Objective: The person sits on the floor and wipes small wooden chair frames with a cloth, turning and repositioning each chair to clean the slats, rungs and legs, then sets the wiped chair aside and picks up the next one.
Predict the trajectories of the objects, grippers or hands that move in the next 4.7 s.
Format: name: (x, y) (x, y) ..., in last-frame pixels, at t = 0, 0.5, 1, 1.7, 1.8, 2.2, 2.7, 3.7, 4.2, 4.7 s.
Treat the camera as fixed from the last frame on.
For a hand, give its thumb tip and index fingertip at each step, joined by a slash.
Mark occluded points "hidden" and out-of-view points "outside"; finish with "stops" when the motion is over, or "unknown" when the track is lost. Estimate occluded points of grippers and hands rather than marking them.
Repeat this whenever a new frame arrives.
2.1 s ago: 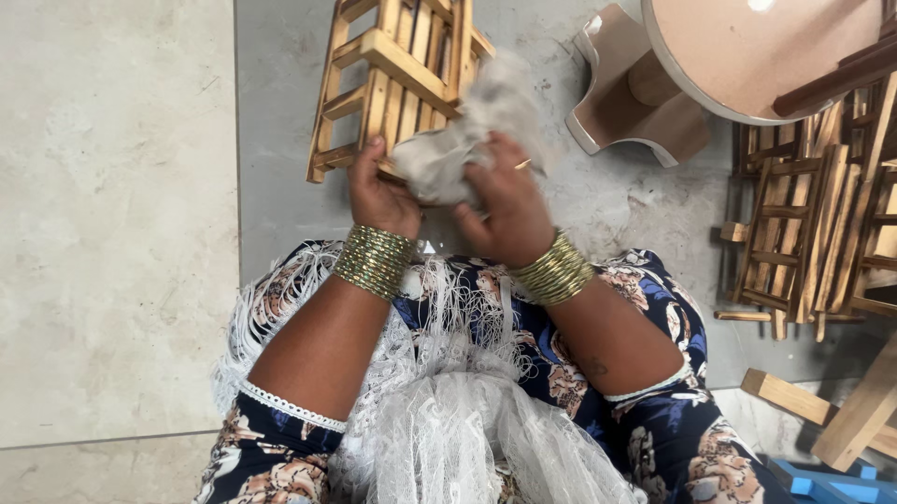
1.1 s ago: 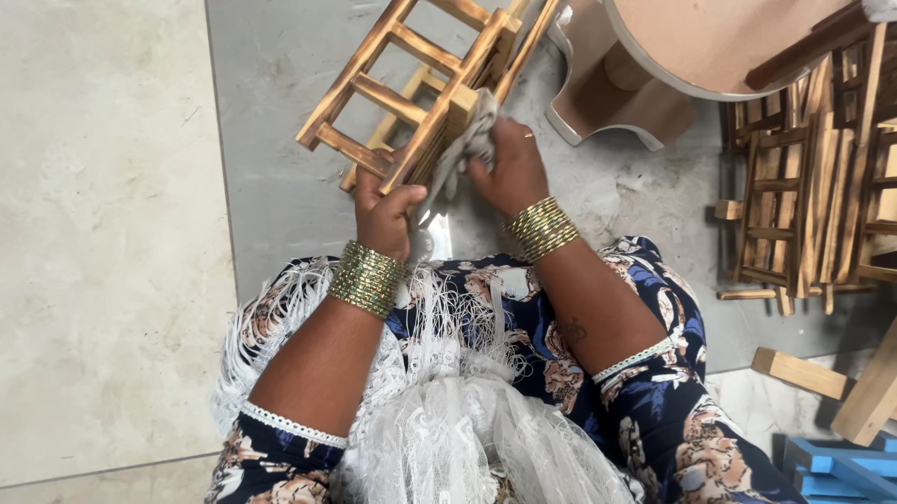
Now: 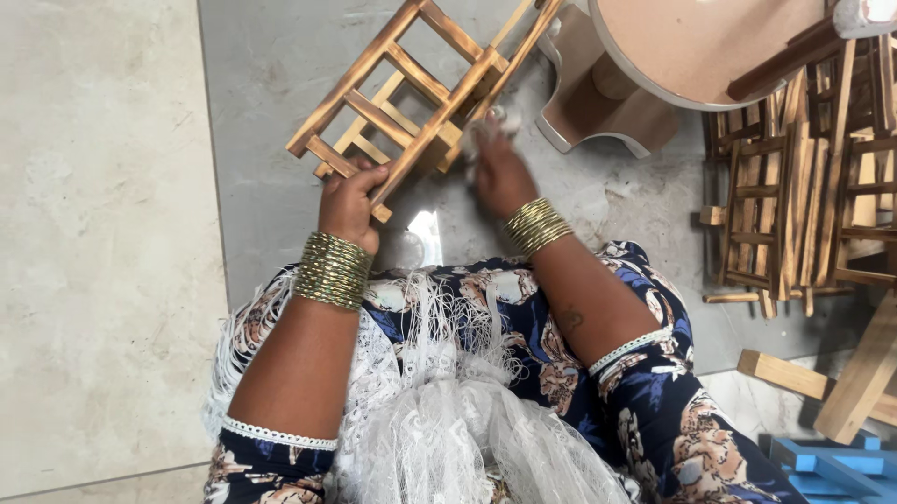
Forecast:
slatted wooden cart frame with long poles: (413, 101) (373, 106) (327, 90) (384, 122) (396, 118) (440, 136) (447, 156) (455, 159) (456, 161) (453, 148)
off-white wiping cloth: (488, 133) (480, 144) (476, 140) (491, 134) (487, 146) (503, 155) (529, 146) (521, 56) (544, 220) (458, 169)
left hand: (379, 171)/(367, 167) (327, 166)/(319, 159) (291, 154)/(285, 150) (421, 203)/(401, 175) (434, 205)/(427, 182) (472, 234)/(474, 217) (397, 179)/(373, 158) (430, 160)/(411, 147) (429, 159)/(415, 146) (424, 151)/(428, 147)
right hand: (485, 159)/(483, 116) (503, 137)/(520, 101) (494, 138)/(507, 101) (480, 153)/(505, 107) (484, 156)/(500, 112) (465, 172)/(512, 129) (508, 171)/(515, 120) (506, 87)/(496, 57) (563, 244)/(541, 209) (479, 192)/(481, 152)

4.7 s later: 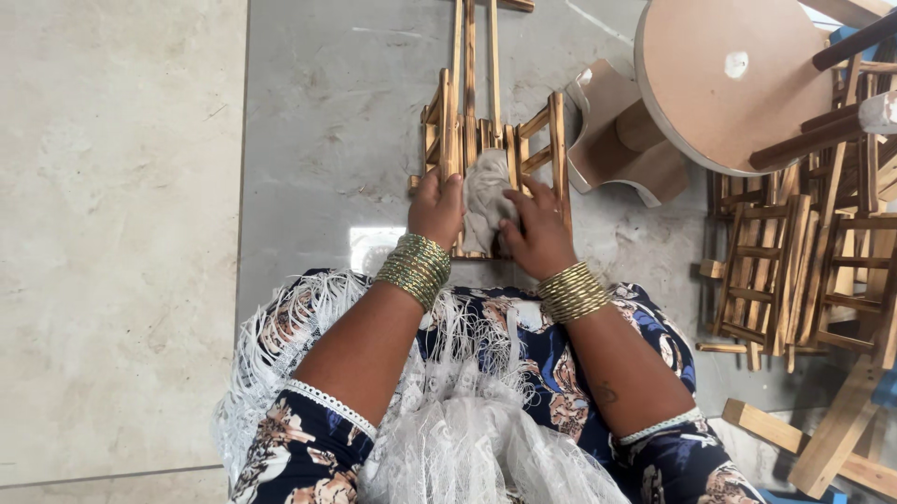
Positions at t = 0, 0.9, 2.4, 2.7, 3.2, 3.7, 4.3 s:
off-white wiping cloth: (486, 196) (469, 150) (486, 195) (459, 260) (464, 204) (472, 167) (488, 116)
left hand: (457, 174)/(457, 171) (457, 180)/(446, 166) (467, 187)/(449, 162) (462, 188)/(446, 162) (464, 195)/(444, 160) (467, 203)/(449, 162) (474, 210)/(448, 166)
right hand: (504, 220)/(511, 182) (455, 186)/(459, 153) (495, 236)/(486, 196) (471, 259)/(453, 239) (470, 234)/(457, 222) (471, 196)/(464, 177) (486, 145)/(483, 113)

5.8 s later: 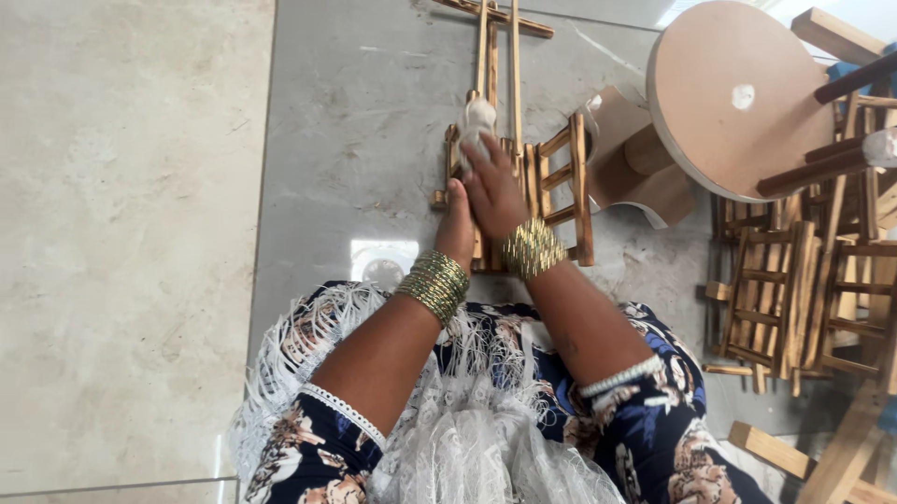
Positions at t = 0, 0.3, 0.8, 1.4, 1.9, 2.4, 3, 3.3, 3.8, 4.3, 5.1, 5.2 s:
slatted wooden cart frame with long poles: (512, 193) (510, 189) (505, 187) (498, 188) (502, 183) (500, 190) (502, 188) (502, 188) (502, 185) (503, 185) (489, 189) (480, 186)
off-white wiping cloth: (478, 123) (461, 101) (483, 256) (479, 239) (490, 204) (477, 235) (503, 193) (497, 188) (493, 149) (502, 236) (546, 230) (540, 228)
left hand: (451, 181)/(475, 178) (460, 185)/(463, 183) (455, 185)/(456, 184) (466, 227)/(461, 188) (473, 228)/(464, 182) (471, 228)/(460, 186) (476, 229)/(460, 187) (478, 228)/(456, 186) (477, 225)/(460, 185) (478, 220)/(460, 184) (451, 197)/(434, 161) (483, 215)/(478, 179)
right hand: (469, 172)/(465, 139) (461, 123)/(457, 90) (502, 262)/(484, 240) (491, 273)/(483, 264) (476, 242)/(472, 210) (480, 276)/(469, 255) (513, 220)/(510, 196) (483, 221)/(477, 188) (477, 176)/(472, 144) (499, 272)/(489, 242) (552, 203)/(554, 191) (552, 199)/(547, 192)

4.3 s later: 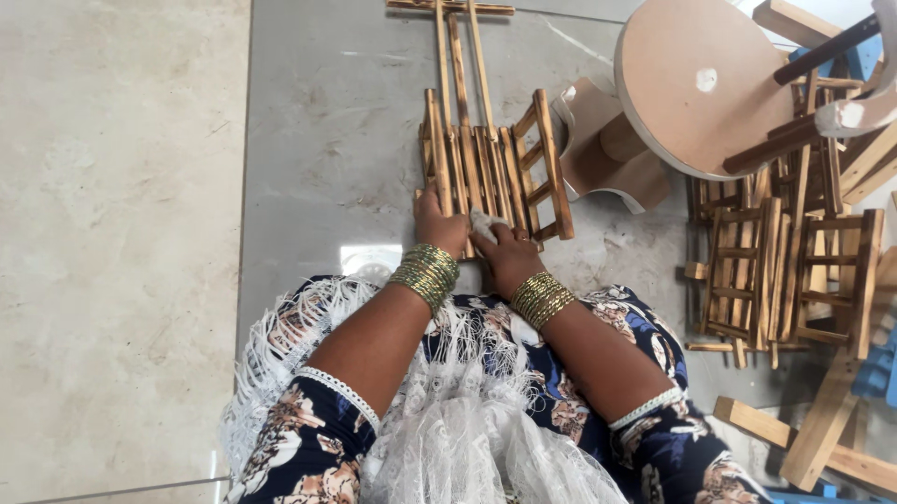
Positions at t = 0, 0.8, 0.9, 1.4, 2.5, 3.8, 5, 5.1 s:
slatted wooden cart frame with long poles: (484, 176) (469, 180) (461, 179) (433, 174) (429, 172) (436, 174) (447, 149) (450, 152)
off-white wiping cloth: (485, 227) (527, 219) (522, 217) (501, 229) (482, 195) (496, 208) (490, 179) (496, 196)
left hand: (460, 212)/(441, 177) (432, 189)/(414, 154) (464, 205)/(458, 170) (497, 247)/(489, 196) (475, 245)/(469, 193) (474, 287)/(466, 211) (387, 175)/(406, 155) (392, 174)/(408, 159)
right hand: (484, 263)/(472, 233) (532, 192)/(534, 181) (531, 188)/(526, 182) (505, 205)/(495, 194) (497, 222)/(482, 184) (489, 212)/(500, 189) (496, 210)/(486, 192) (499, 218)/(493, 204)

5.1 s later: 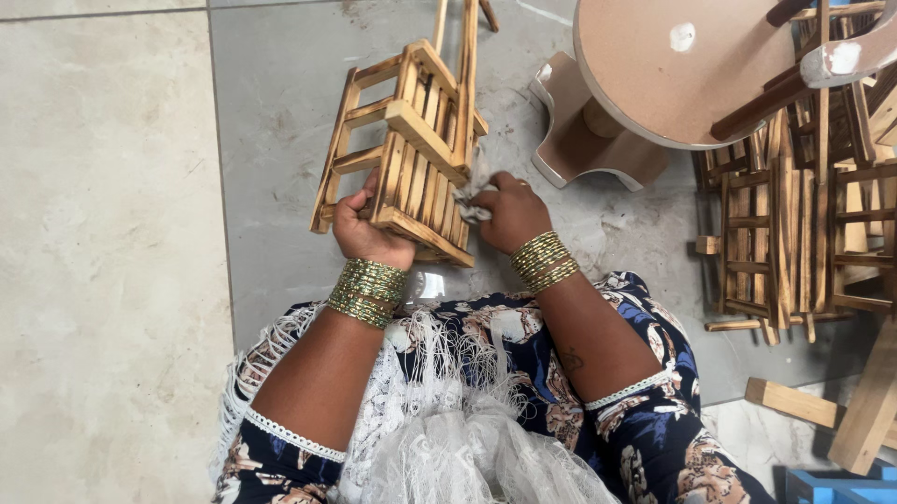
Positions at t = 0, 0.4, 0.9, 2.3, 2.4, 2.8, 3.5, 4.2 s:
slatted wooden cart frame with long poles: (415, 160) (413, 154) (418, 159) (410, 151) (414, 149) (408, 147) stops
off-white wiping cloth: (474, 196) (424, 177) (467, 221) (466, 205) (485, 215) (436, 199) (467, 204) (466, 244)
left hand: (358, 191)/(372, 173) (364, 194)/(390, 165) (365, 194)/(392, 167) (377, 179)/(382, 172) (385, 178)/(384, 170) (384, 186)/(374, 168) (364, 179)/(364, 178) (362, 178)/(362, 176)
right hand: (480, 219)/(472, 204) (451, 228)/(430, 187) (479, 256)/(466, 208) (488, 227)/(470, 220) (513, 231)/(496, 225) (461, 233)/(425, 200) (473, 217)/(457, 192) (472, 263)/(461, 188)

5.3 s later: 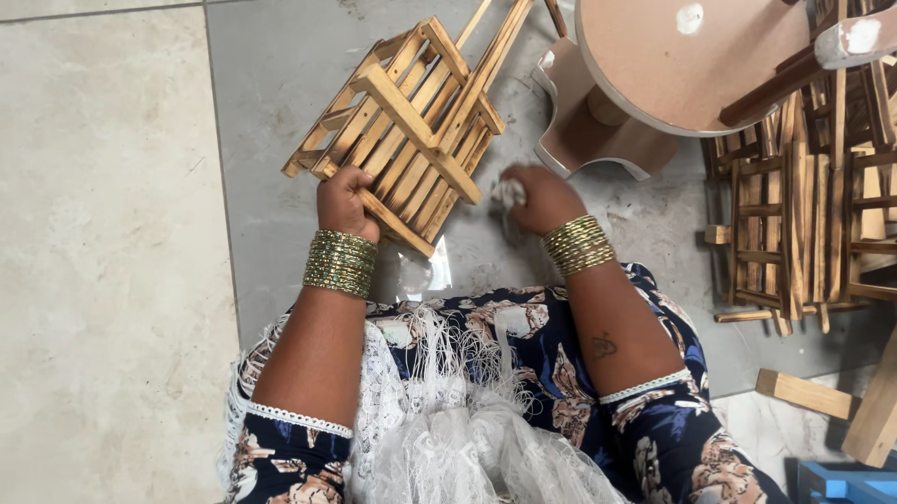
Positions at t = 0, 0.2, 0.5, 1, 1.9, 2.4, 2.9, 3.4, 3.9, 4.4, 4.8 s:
slatted wooden cart frame with long poles: (406, 134) (404, 135) (379, 148) (377, 143) (302, 150) (301, 167) (311, 161) (312, 162) (319, 149) stops
off-white wiping cloth: (507, 200) (504, 144) (488, 164) (469, 199) (475, 182) (471, 143) (492, 135) (412, 154) (497, 69) (525, 55) (473, 127)
left hand: (364, 173)/(362, 174) (361, 176)/(356, 177) (316, 170)/(311, 173) (329, 170)/(322, 173) (222, 162)/(230, 164) (218, 182)/(225, 184) (225, 164)/(235, 160) (222, 155)/(227, 152) (233, 152)/(237, 145) (229, 153)/(237, 149) (227, 143)/(234, 147)
right hand: (513, 202)/(501, 174) (512, 176)/(504, 139) (505, 180)/(488, 145) (482, 219)/(469, 203) (494, 200)/(477, 179) (494, 174)/(483, 130) (505, 153)/(485, 113) (431, 199)/(403, 163) (505, 81)/(501, 37) (535, 71)/(522, 37) (470, 155)/(458, 116)

